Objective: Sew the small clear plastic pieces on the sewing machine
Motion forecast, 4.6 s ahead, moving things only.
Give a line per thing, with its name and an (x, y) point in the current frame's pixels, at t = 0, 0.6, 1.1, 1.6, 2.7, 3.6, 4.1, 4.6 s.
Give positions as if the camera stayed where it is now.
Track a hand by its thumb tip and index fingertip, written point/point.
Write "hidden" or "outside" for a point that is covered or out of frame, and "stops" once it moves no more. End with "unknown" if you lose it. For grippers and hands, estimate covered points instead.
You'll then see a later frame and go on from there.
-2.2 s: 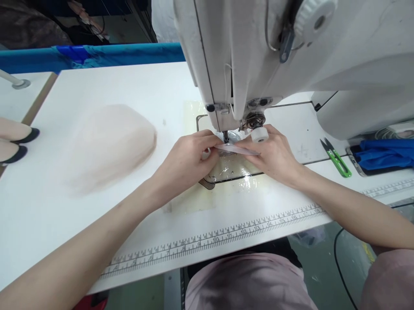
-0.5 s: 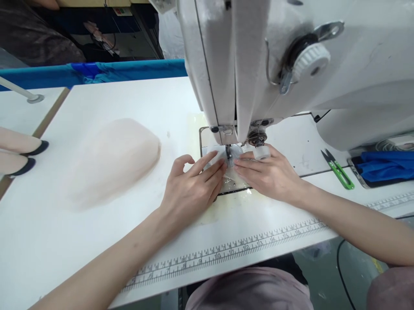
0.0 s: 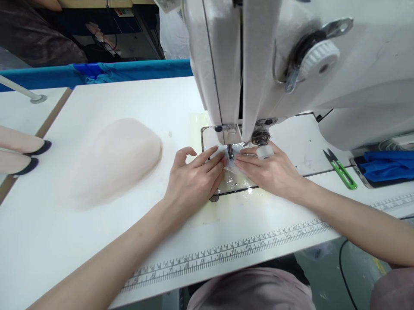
small translucent sheer piece: (230, 164) (231, 161) (231, 160) (231, 160) (235, 166) (234, 166) (234, 173) (232, 177)
left hand: (222, 167)/(229, 163) (222, 165)/(231, 160) (221, 166)/(232, 161) (228, 178)/(231, 171) (234, 183)/(237, 164) (235, 181)/(237, 163) (228, 192)/(231, 185) (216, 177)/(227, 173)
right hand: (245, 164)/(238, 164) (246, 162)/(240, 162) (249, 160)/(241, 162) (255, 163)/(238, 164) (246, 163)/(240, 161) (244, 164)/(240, 161) (241, 202)/(241, 176) (247, 171)/(240, 177)

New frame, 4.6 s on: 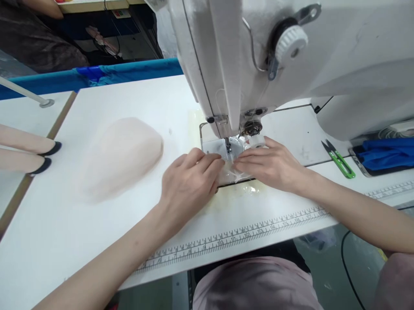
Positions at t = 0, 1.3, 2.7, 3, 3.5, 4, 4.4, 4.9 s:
small translucent sheer piece: (229, 169) (235, 172) (231, 166) (230, 162) (231, 164) (231, 157) (231, 155) (229, 152)
left hand: (213, 169)/(224, 166) (226, 176)/(235, 168) (224, 178)/(234, 167) (224, 171)/(233, 160) (227, 181)/(234, 169) (226, 171)/(234, 159) (227, 169)/(232, 155) (228, 164)/(232, 150)
right hand: (243, 163)/(237, 169) (246, 172)/(245, 180) (243, 166)/(238, 169) (243, 161)/(238, 163) (246, 166)/(237, 167) (248, 155)/(237, 155) (250, 153)/(237, 154) (249, 152)/(237, 150)

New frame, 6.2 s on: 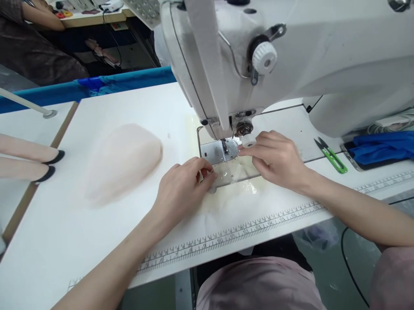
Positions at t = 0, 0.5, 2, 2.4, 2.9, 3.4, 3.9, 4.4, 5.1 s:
small translucent sheer piece: (221, 176) (232, 181) (228, 178) (229, 178) (228, 180) (229, 181) stops
left hand: (214, 174)/(209, 175) (231, 177)/(226, 171) (219, 176)/(221, 180) (218, 178)/(221, 181) (224, 180)/(230, 174) (222, 178)/(223, 181) (223, 178)/(222, 182) (224, 178)/(221, 183) (225, 182)/(228, 176)
right hand: (255, 153)/(239, 158) (233, 174)/(235, 175) (239, 173)/(232, 172) (238, 173)/(232, 173) (237, 175)/(232, 179) (237, 174)/(232, 176) (235, 175)/(233, 172) (237, 177)/(231, 177) (239, 181)/(241, 184)

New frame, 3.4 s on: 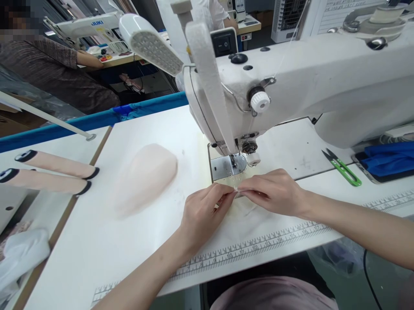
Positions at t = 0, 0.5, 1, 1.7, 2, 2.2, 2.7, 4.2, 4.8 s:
small translucent sheer piece: (237, 195) (237, 195) (237, 196) (238, 197) (243, 201) (244, 205) (241, 186) (241, 180) (240, 178)
left hand: (231, 192)/(232, 195) (232, 192)/(231, 196) (233, 192)/(230, 197) (234, 196)/(237, 191) (236, 198)/(243, 194) (242, 204)/(244, 207) (238, 191)/(238, 185) (235, 190)/(241, 177) (236, 189)/(239, 174)
right hand: (245, 189)/(241, 190) (244, 189)/(241, 186) (246, 191)/(239, 191) (247, 195)/(249, 198) (250, 207)/(250, 207) (250, 201)/(251, 206) (246, 179)/(242, 181) (245, 176)/(241, 164) (244, 173)/(240, 163)

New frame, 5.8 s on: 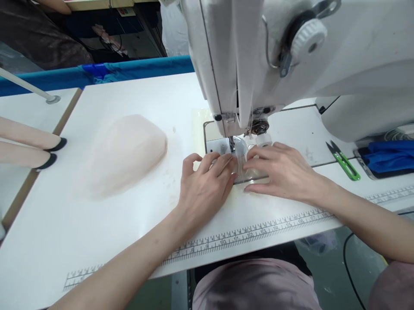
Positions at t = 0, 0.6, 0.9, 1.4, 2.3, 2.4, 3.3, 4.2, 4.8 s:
small translucent sheer piece: (240, 164) (238, 154) (237, 153) (238, 162) (237, 156) (237, 156) (235, 157) (235, 153) (236, 150)
left hand: (231, 173)/(239, 161) (230, 155)/(235, 158) (232, 152)/(235, 163) (230, 178)/(245, 168) (232, 169)/(238, 156) (233, 169)/(238, 156) (233, 173)/(237, 160) (234, 171)/(238, 157) (226, 167)/(227, 154)
right hand: (245, 177)/(246, 167) (249, 152)/(246, 155) (247, 150)/(243, 152) (251, 161)/(244, 169) (250, 151)/(242, 155) (249, 151)/(241, 154) (246, 163)/(237, 157) (245, 162)/(237, 154) (247, 152)/(244, 147)

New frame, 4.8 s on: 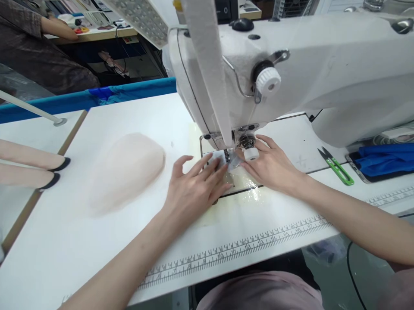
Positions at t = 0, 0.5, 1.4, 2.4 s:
left hand: (223, 179)/(223, 166) (207, 168)/(206, 156) (238, 190)/(235, 169) (239, 189)/(234, 168)
right hand: (242, 163)/(240, 158) (254, 169)/(238, 174) (250, 167)/(235, 162) (248, 167)/(234, 162)

